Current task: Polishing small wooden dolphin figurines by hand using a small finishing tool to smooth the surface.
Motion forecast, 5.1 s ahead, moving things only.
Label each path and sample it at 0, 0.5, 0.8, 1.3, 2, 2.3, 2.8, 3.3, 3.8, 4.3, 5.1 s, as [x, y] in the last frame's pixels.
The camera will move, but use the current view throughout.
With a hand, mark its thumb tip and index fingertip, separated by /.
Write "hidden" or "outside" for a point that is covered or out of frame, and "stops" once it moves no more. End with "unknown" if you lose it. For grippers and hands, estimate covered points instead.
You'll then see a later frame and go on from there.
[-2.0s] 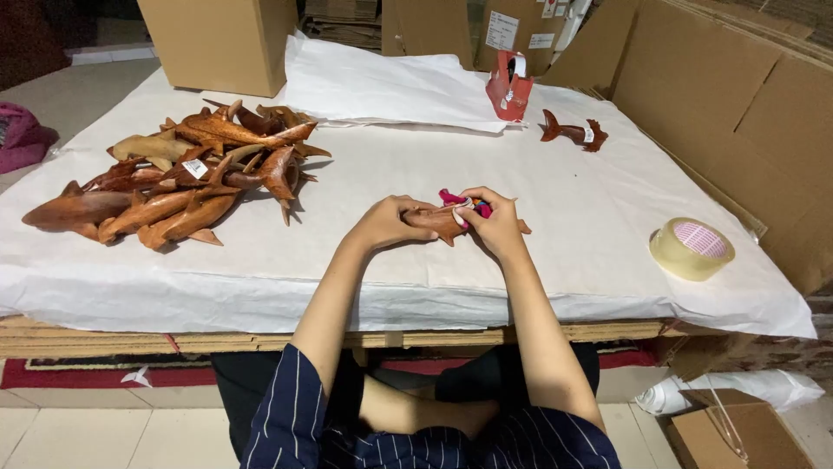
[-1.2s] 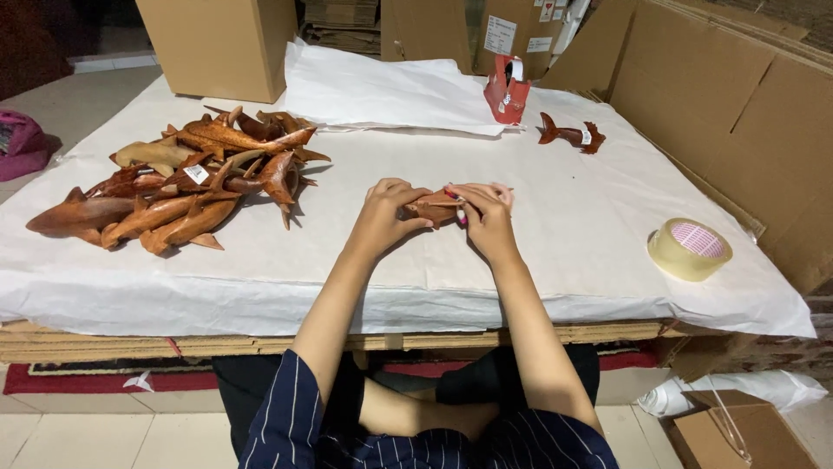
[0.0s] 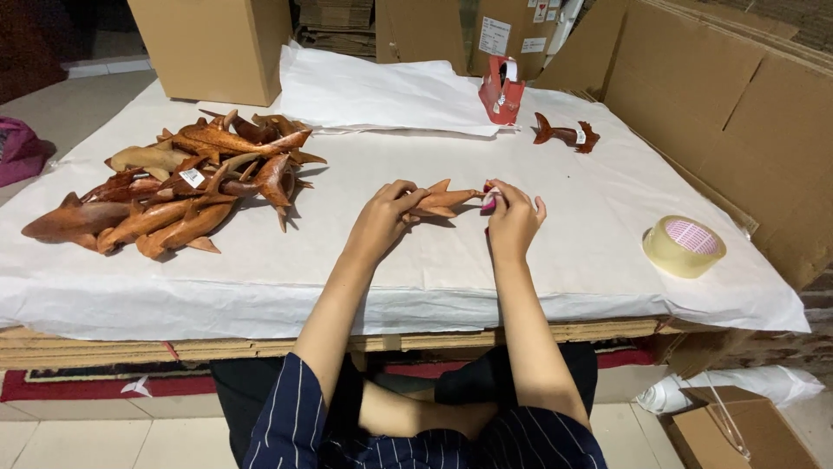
pink and orange polishing cloth: [489, 197] [469, 203] [460, 203] [447, 199] [439, 204] [449, 208] [443, 188] [446, 193] [450, 201] [456, 215] [455, 226]
left hand: [419, 223]/[427, 194] [427, 227]/[419, 175] [426, 219]/[416, 170] [426, 224]/[415, 199] [425, 220]/[421, 195] [426, 212]/[420, 186] [431, 219]/[424, 198] [433, 230]/[425, 216] [432, 228]/[431, 210] [433, 225]/[435, 190] [434, 215]/[433, 178]
right hand: [497, 199]/[490, 184] [470, 204]/[465, 189] [456, 203]/[451, 189] [443, 210]/[437, 200] [441, 214]/[433, 212] [455, 210]/[449, 202] [437, 205]/[438, 194] [447, 205]/[441, 198] [449, 204]/[440, 192] [446, 204]/[444, 194] [451, 203]/[438, 201]

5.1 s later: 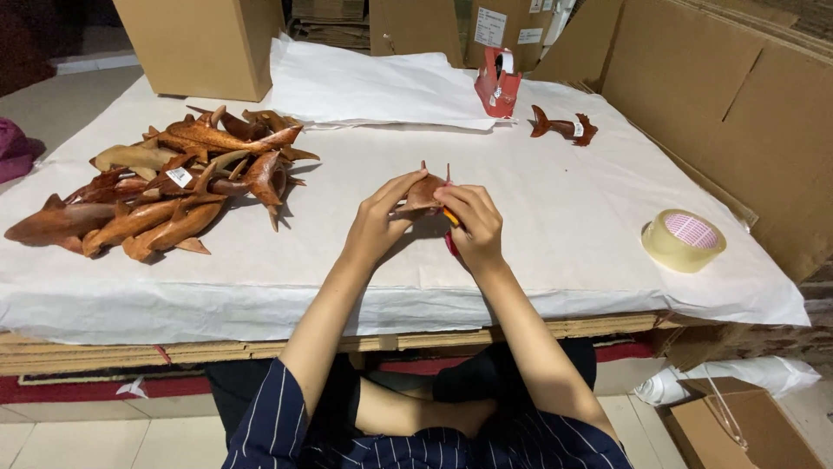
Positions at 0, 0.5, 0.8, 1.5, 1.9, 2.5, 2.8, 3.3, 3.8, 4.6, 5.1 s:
pink and orange polishing cloth: [450, 221] [452, 215] [457, 215] [463, 196] [444, 196] [420, 202] [437, 187] [415, 222] [435, 220] [411, 193] [412, 187]
left hand: [430, 210]/[428, 172] [422, 207]/[425, 175] [421, 208]/[426, 176] [435, 224]/[432, 182] [435, 227]/[434, 187] [427, 226]/[416, 171] [427, 229]/[421, 176] [425, 228]/[417, 171] [425, 220]/[429, 182] [407, 205]/[400, 171] [416, 205]/[416, 178]
right hand: [447, 197]/[434, 195] [446, 196]/[439, 193] [453, 199]/[447, 191] [464, 196]/[465, 184] [441, 205]/[433, 193] [427, 216]/[415, 205] [441, 205]/[428, 191] [431, 227]/[412, 228] [434, 213]/[427, 206] [407, 197]/[402, 184] [412, 192]/[410, 178]

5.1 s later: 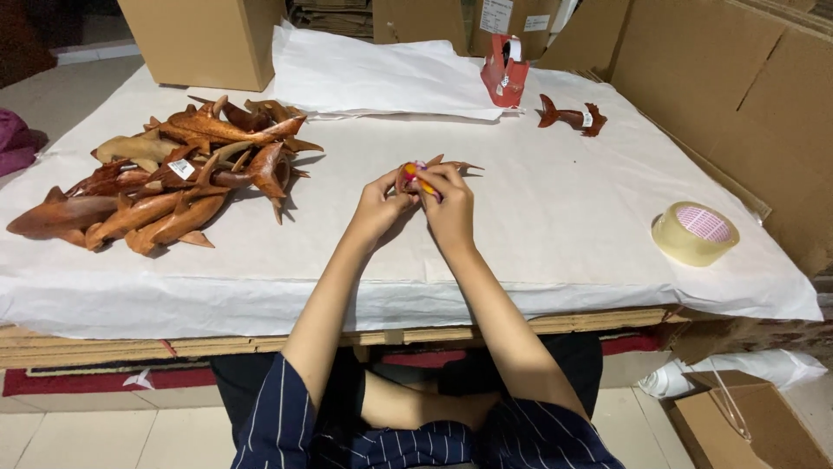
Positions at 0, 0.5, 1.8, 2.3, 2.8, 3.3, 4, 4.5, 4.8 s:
pink and orange polishing cloth: [416, 180] [410, 186] [412, 195] [399, 198] [402, 195] [399, 192] [405, 201] [402, 191] [394, 198]
left hand: [420, 197]/[420, 170] [394, 173]/[410, 175] [392, 173]/[404, 174] [386, 177]/[400, 171] [389, 178]/[401, 174] [387, 176]/[401, 175] [389, 179]/[398, 168] [391, 176]/[402, 168] [383, 177]/[396, 170]
right hand: [416, 185]/[415, 170] [413, 196]/[402, 182] [412, 196]/[404, 178] [405, 212]/[391, 204] [405, 202]/[394, 187] [405, 205]/[396, 195] [412, 209]/[394, 187] [414, 201]/[394, 185] [409, 214]/[388, 206]

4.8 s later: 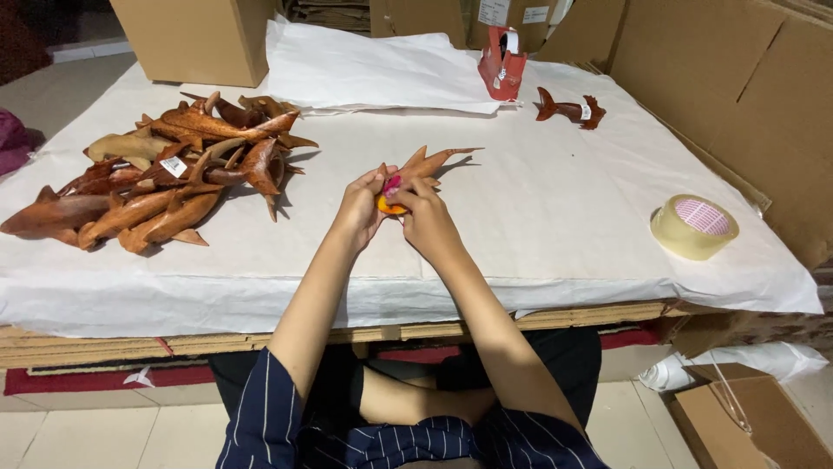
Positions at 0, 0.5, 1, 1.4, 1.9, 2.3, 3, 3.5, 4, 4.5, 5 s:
wooden hammerhead shark figurine: [419, 169] [427, 174] [418, 175] [413, 172] [416, 153] [401, 146] [437, 160] [438, 167] [438, 171] stops
pink and orange polishing cloth: [392, 195] [401, 188] [432, 179] [407, 174] [435, 174] [424, 202] [449, 189] [454, 199] [451, 192] [463, 164] [463, 157]
left hand: [381, 174]/[394, 167] [384, 173]/[394, 168] [384, 167]/[395, 165] [369, 157]/[382, 159] [427, 188]/[386, 132] [406, 178]/[374, 134] [428, 188]/[422, 151] [431, 190]/[428, 153] [432, 192]/[429, 158] [426, 193]/[427, 161] [430, 194]/[431, 165]
right hand: [407, 212]/[386, 204] [406, 202]/[391, 182] [441, 189]/[438, 164] [404, 190]/[410, 162] [440, 172]/[440, 156] [426, 176]/[417, 171] [460, 167]/[459, 154] [470, 162]/[470, 155] [478, 163]/[470, 152] [525, 159]/[478, 145] [499, 154]/[479, 148]

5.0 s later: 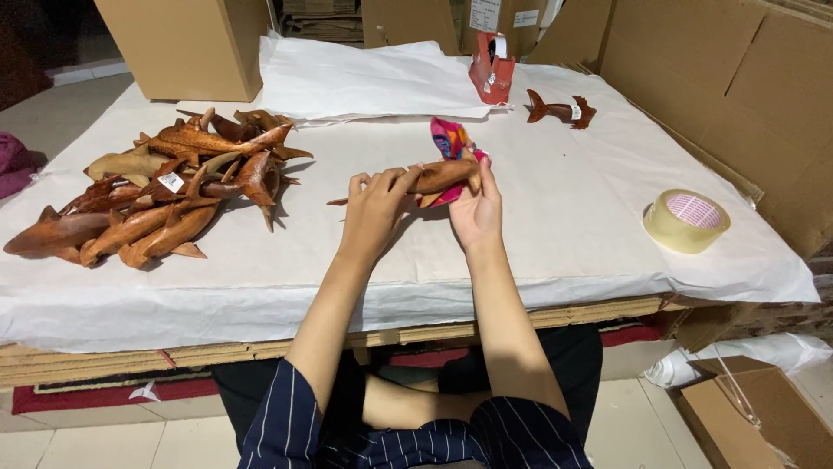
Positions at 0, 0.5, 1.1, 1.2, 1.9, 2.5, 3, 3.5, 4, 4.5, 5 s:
wooden hammerhead shark figurine: [427, 179] [422, 175] [416, 173] [416, 172] [404, 194] [414, 196] [415, 196] [429, 171] [417, 181] [419, 191] [413, 193]
pink and orange polishing cloth: [452, 159] [455, 177] [455, 195] [459, 195] [421, 183] [461, 188] [455, 192] [462, 188] [447, 192] [449, 182] [433, 189]
left hand: [420, 197]/[419, 168] [407, 192]/[415, 168] [409, 189]/[410, 162] [410, 187]/[409, 158] [404, 207]/[400, 181] [406, 209]/[405, 183] [399, 205]/[402, 185] [421, 209]/[412, 172] [429, 228]/[396, 162] [413, 205]/[403, 187] [414, 204]/[404, 177]
right hand: [487, 154]/[467, 150] [472, 156]/[468, 150] [459, 169]/[463, 178] [459, 168]/[464, 181] [423, 180]/[415, 174] [475, 177]/[471, 166] [449, 190]/[451, 175] [456, 175]/[461, 170] [447, 183]/[448, 173] [447, 189]/[444, 175] [437, 194]/[429, 185]

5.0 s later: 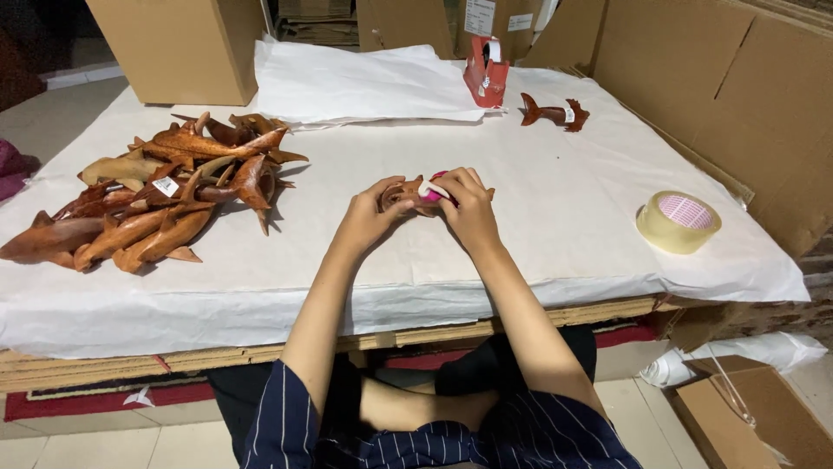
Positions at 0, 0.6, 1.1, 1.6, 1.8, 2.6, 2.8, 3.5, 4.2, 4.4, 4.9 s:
pink and orange polishing cloth: [435, 189] [439, 185] [412, 169] [427, 177] [436, 184] [437, 175] [446, 181] [473, 181] [497, 182] [490, 174] [470, 192]
left hand: [416, 203]/[406, 177] [410, 206]/[402, 176] [404, 211]/[395, 168] [409, 199]/[389, 173] [408, 197]/[388, 171] [404, 193]/[383, 175] [409, 196]/[392, 171] [400, 208]/[397, 171] [405, 201]/[402, 180] [406, 201]/[404, 180] [398, 171]/[374, 170]
right hand: [438, 193]/[430, 184] [440, 191]/[436, 181] [423, 198]/[411, 170] [429, 205]/[420, 171] [439, 196]/[436, 168] [448, 198]/[437, 170] [452, 196]/[441, 175] [481, 179]/[481, 163] [507, 172]/[509, 166] [498, 168]/[497, 162] [476, 194]/[476, 183]

